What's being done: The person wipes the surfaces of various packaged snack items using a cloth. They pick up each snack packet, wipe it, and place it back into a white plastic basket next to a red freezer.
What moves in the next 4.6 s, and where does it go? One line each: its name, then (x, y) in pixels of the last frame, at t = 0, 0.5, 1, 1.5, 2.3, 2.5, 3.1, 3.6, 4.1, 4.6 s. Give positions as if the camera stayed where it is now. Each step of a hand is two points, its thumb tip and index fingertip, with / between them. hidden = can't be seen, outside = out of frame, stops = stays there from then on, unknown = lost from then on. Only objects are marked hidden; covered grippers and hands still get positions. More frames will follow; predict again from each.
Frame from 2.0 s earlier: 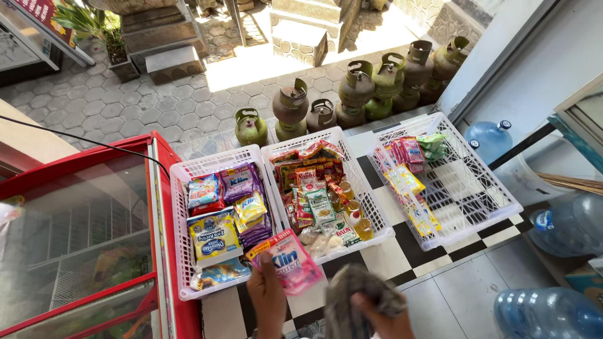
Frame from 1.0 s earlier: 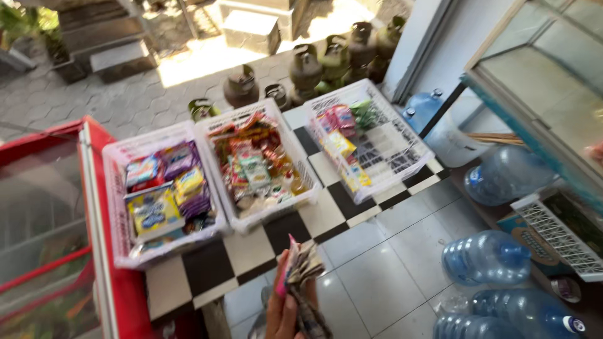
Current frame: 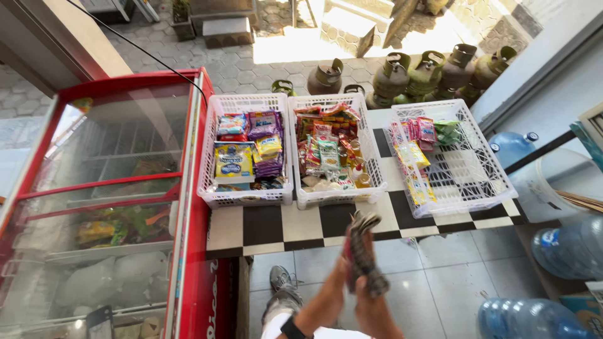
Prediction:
pink So Klin sachet: (347, 250) (371, 277) (375, 279) (387, 275) (407, 270) (401, 282) (365, 276) (359, 244) (351, 240) (354, 240)
grey plaid cloth: (365, 252) (399, 264) (418, 286) (393, 265) (389, 257) (407, 291) (402, 286) (377, 274) (366, 279) (366, 277)
left hand: (341, 254)/(354, 230) (372, 264)/(350, 223) (368, 254)/(379, 242) (374, 271)/(378, 250) (406, 308)/(409, 262) (390, 280)/(379, 246) (351, 253)/(362, 238) (360, 271)/(363, 252) (345, 260)/(357, 251) (341, 260)/(358, 251)
right hand: (360, 278)/(363, 236) (377, 266)/(379, 250) (421, 281)/(414, 267) (379, 278)/(393, 247) (396, 293)/(403, 260) (395, 283)/(399, 264) (392, 278)/(393, 259) (381, 290)/(399, 265) (354, 293)/(367, 261) (353, 294)/(371, 258)

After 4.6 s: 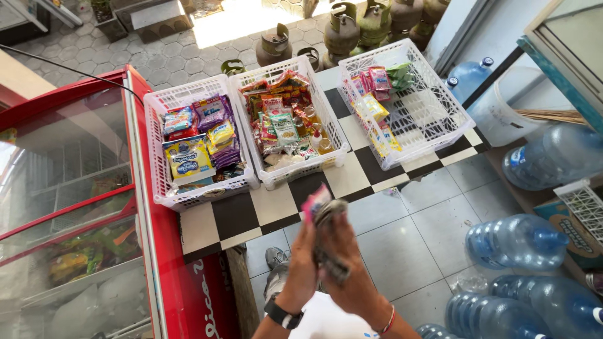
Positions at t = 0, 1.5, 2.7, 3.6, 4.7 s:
pink So Klin sachet: (316, 207) (330, 258) (285, 209) (235, 217) (212, 142)
grey plaid cloth: (330, 240) (342, 230) (309, 234) (307, 232) (247, 174)
left hand: (306, 230)/(323, 216) (322, 241)/(308, 200) (281, 229)/(294, 214) (214, 223)/(229, 210) (221, 156)/(215, 154)
right hand: (321, 260)/(330, 221) (335, 251)/(332, 227) (313, 252)/(305, 217) (313, 230)/(305, 214) (236, 156)/(240, 162)

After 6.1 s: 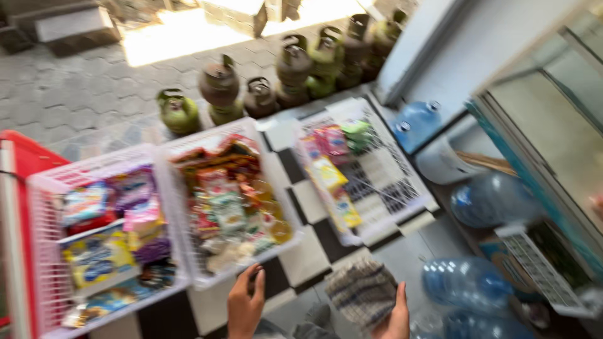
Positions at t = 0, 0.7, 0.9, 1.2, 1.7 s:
grey plaid cloth: (363, 294) (412, 275) (432, 253) (444, 234) (440, 204)
yellow So Klin sachet: (346, 210) (336, 210) (330, 210) (341, 214) (351, 213)
left hand: (262, 275)/(257, 265) (370, 214)/(351, 206) (364, 204)/(332, 198) (364, 214)/(348, 197) (343, 220)/(336, 209)
right hand: (400, 281)/(375, 274) (436, 274)/(423, 265) (455, 252)/(442, 243) (466, 233)/(451, 227) (453, 194)/(436, 191)

